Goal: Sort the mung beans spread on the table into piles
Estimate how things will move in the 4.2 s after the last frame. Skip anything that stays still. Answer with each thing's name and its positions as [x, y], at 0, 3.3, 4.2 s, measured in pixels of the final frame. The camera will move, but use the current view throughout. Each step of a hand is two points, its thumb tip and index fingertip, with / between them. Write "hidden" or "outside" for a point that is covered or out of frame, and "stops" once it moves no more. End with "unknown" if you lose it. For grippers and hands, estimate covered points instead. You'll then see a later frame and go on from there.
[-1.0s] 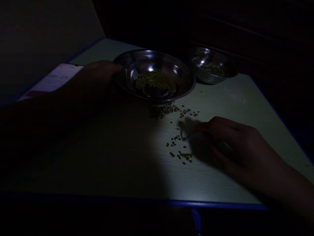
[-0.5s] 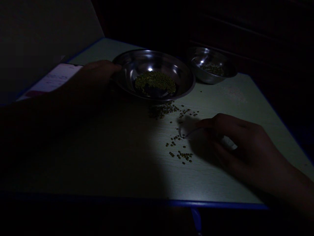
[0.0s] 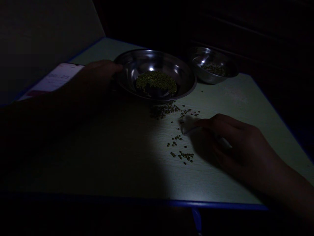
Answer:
small clear plastic spoon: [191, 129] [188, 136] [185, 138]
right hand: [206, 139]/[193, 137] [219, 148]/[199, 148] [210, 148]/[192, 148]

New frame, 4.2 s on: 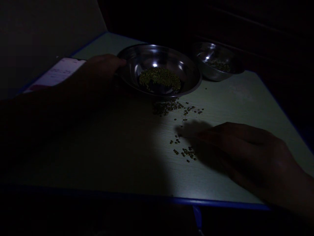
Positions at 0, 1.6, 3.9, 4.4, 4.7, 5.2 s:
small clear plastic spoon: [189, 135] [191, 123] [193, 124] [187, 132] [184, 133] [178, 140]
right hand: [215, 146]/[196, 145] [206, 134]/[193, 125] [212, 138]/[197, 135] [208, 142]/[191, 137] [201, 142]/[188, 137] [198, 145]/[180, 139]

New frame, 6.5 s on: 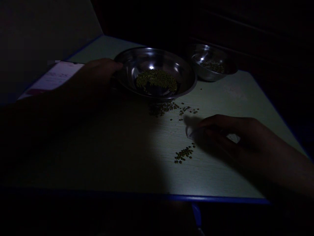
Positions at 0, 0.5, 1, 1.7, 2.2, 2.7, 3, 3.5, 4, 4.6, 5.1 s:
small clear plastic spoon: [194, 132] [186, 135] [174, 128] [205, 104] [206, 106] [204, 106] [203, 106] [202, 107] [200, 108] [196, 113] [192, 116]
right hand: [201, 136]/[190, 133] [197, 139]/[184, 136] [190, 134]/[172, 124] [216, 108]/[203, 101] [218, 108]/[202, 101] [215, 108]/[202, 102] [212, 108]/[201, 102] [216, 110]/[200, 103] [217, 115]/[200, 106] [213, 119]/[193, 111] [210, 125]/[191, 116]

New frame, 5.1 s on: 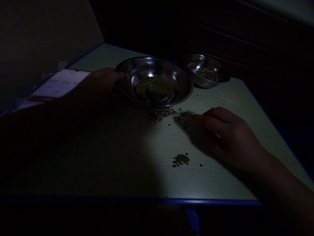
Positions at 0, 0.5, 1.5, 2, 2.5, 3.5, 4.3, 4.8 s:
small clear plastic spoon: [189, 121] [193, 121] [188, 119] [187, 122] [186, 151] [196, 113] [202, 115] [201, 117]
left hand: [130, 96]/[126, 90] [132, 95]/[127, 91] [130, 95]/[127, 89] [129, 94]/[128, 89] [130, 95]/[128, 89] [126, 92]/[127, 87] stops
right hand: [206, 129]/[188, 122] [209, 130]/[191, 123] [205, 127]/[186, 119] [200, 128]/[186, 124] [206, 151]/[188, 152] [208, 117]/[195, 111] [216, 120]/[201, 113] [212, 121]/[200, 115]

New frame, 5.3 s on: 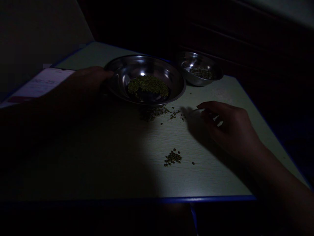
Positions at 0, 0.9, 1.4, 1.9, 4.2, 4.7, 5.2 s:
small clear plastic spoon: [194, 112] [194, 115] [194, 114] [193, 109] [201, 109] [194, 110] [197, 109]
right hand: [204, 116]/[193, 110] [203, 119]/[192, 113] [202, 118]/[193, 112] [205, 114]/[195, 108] [210, 113]/[201, 106] [202, 113]/[193, 104] [206, 112]/[196, 106]

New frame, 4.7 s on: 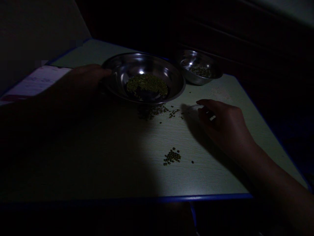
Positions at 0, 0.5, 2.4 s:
small clear plastic spoon: [194, 109] [196, 108] [188, 114]
right hand: [202, 112]/[192, 103] [206, 111]/[196, 105] [203, 119]/[189, 114]

